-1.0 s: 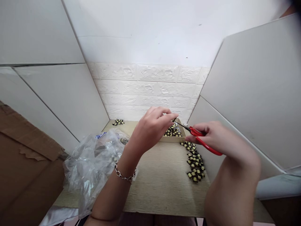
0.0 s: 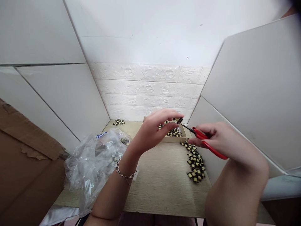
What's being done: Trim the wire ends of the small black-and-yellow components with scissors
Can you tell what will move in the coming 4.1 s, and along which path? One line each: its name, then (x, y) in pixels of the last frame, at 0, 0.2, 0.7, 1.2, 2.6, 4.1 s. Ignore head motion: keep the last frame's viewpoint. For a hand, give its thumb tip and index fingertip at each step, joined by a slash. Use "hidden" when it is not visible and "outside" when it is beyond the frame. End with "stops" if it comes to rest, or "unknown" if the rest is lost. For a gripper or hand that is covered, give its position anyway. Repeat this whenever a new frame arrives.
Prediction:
red-handled scissors: (201, 136) (202, 137) (202, 137) (206, 134) (194, 133) (194, 134)
small black-and-yellow component: (179, 121) (180, 121) (181, 121) (175, 117) (172, 116) (173, 113)
left hand: (178, 125)/(184, 117) (178, 125)/(184, 118) (178, 125)/(185, 118) (178, 123)/(179, 113) (171, 119)/(177, 112) (170, 118)/(176, 107)
right hand: (188, 142)/(208, 141) (188, 142)/(208, 141) (188, 142)/(209, 142) (192, 138)/(204, 141) (182, 138)/(194, 139) (182, 139)/(192, 140)

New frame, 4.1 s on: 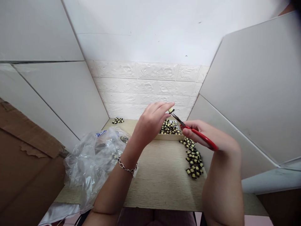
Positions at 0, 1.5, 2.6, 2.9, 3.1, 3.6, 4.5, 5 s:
red-handled scissors: (192, 131) (193, 131) (191, 131) (192, 132) (196, 134) (206, 140) (196, 134) (195, 135)
left hand: (169, 115)/(174, 105) (166, 116)/(173, 106) (167, 116)/(174, 107) (166, 116)/(174, 108) (171, 118)/(172, 110) (172, 114)/(172, 105) (170, 116)/(174, 109) (168, 117)/(176, 111)
right hand: (180, 136)/(190, 137) (180, 136)/(193, 136) (179, 135)/(191, 136) (179, 136)/(192, 136) (183, 139)/(194, 141) (192, 143)/(203, 147) (180, 139)/(202, 141) (179, 138)/(200, 142)

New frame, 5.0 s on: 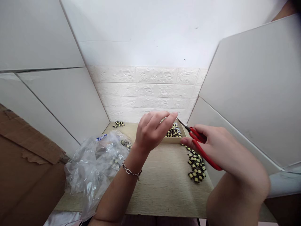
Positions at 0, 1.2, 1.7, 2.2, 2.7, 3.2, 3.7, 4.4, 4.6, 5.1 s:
red-handled scissors: (197, 138) (202, 138) stops
right hand: (180, 142)/(202, 146) (186, 141)/(208, 143) (187, 144)/(208, 145) (188, 146)/(207, 147) (188, 144)/(206, 147) stops

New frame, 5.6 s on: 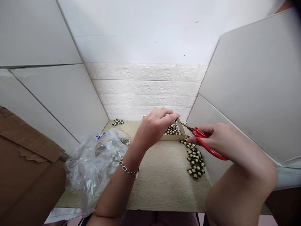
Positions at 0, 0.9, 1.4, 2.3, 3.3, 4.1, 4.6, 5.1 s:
red-handled scissors: (200, 136) (200, 137) (200, 136) (191, 136) (178, 135) (193, 133) stops
left hand: (171, 121)/(179, 117) (171, 121)/(179, 117) (172, 122)/(179, 117) (167, 121)/(174, 118) (162, 123)/(161, 125) (167, 113)/(164, 105) (169, 116)/(166, 109) (170, 116)/(167, 109)
right hand: (188, 139)/(207, 144) (188, 139)/(206, 145) (188, 138)/(205, 144) (186, 137)/(196, 144) (180, 135)/(183, 139) (179, 138)/(201, 141) (178, 136)/(199, 140) (178, 136)/(198, 139)

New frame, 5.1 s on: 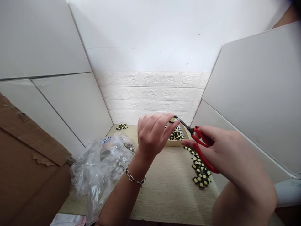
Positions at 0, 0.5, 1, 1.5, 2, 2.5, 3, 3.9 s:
red-handled scissors: (198, 140) (197, 139) (198, 141) (198, 140) (198, 140) (200, 141) (199, 141) (204, 142)
left hand: (176, 123)/(173, 116) (174, 123)/(173, 117) (177, 124)/(174, 118) (180, 124)/(175, 118) (183, 124)/(175, 117) (182, 124)/(175, 116) (175, 121)/(173, 116) (179, 121)/(175, 113)
right hand: (184, 142)/(204, 147) (183, 143)/(203, 147) (183, 143)/(208, 149) (183, 141)/(206, 148) (182, 141)/(206, 149) (183, 143)/(206, 150) (183, 145)/(208, 148) (185, 143)/(211, 149)

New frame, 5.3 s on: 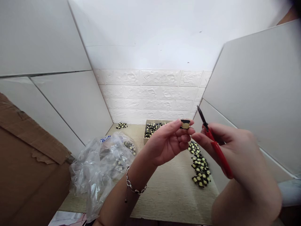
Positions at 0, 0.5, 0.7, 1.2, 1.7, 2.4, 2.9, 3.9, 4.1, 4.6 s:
red-handled scissors: (213, 139) (212, 139) (221, 128) (212, 123) (206, 118) (190, 122) (191, 118) (185, 127) (190, 121) (213, 124)
small black-and-yellow component: (185, 124) (184, 123) (186, 121) (183, 122) (183, 123) (180, 118) (180, 113) (176, 118) (175, 115) (182, 123)
left hand: (180, 119)/(190, 124) (179, 119)/(191, 123) (185, 122)/(188, 119) (187, 128)/(186, 117) (187, 129)/(186, 118) (175, 115)/(183, 119) (168, 111)/(171, 104) (180, 125)/(183, 111) (175, 116)/(179, 112) (178, 116)/(188, 124)
right hand: (192, 138)/(214, 149) (191, 138)/(212, 148) (197, 125)/(206, 131) (192, 123)/(198, 129) (201, 114)/(200, 118) (187, 121)/(180, 113) (178, 116)/(179, 115) (183, 110)/(178, 137) (186, 112)/(177, 125) (194, 119)/(195, 135)

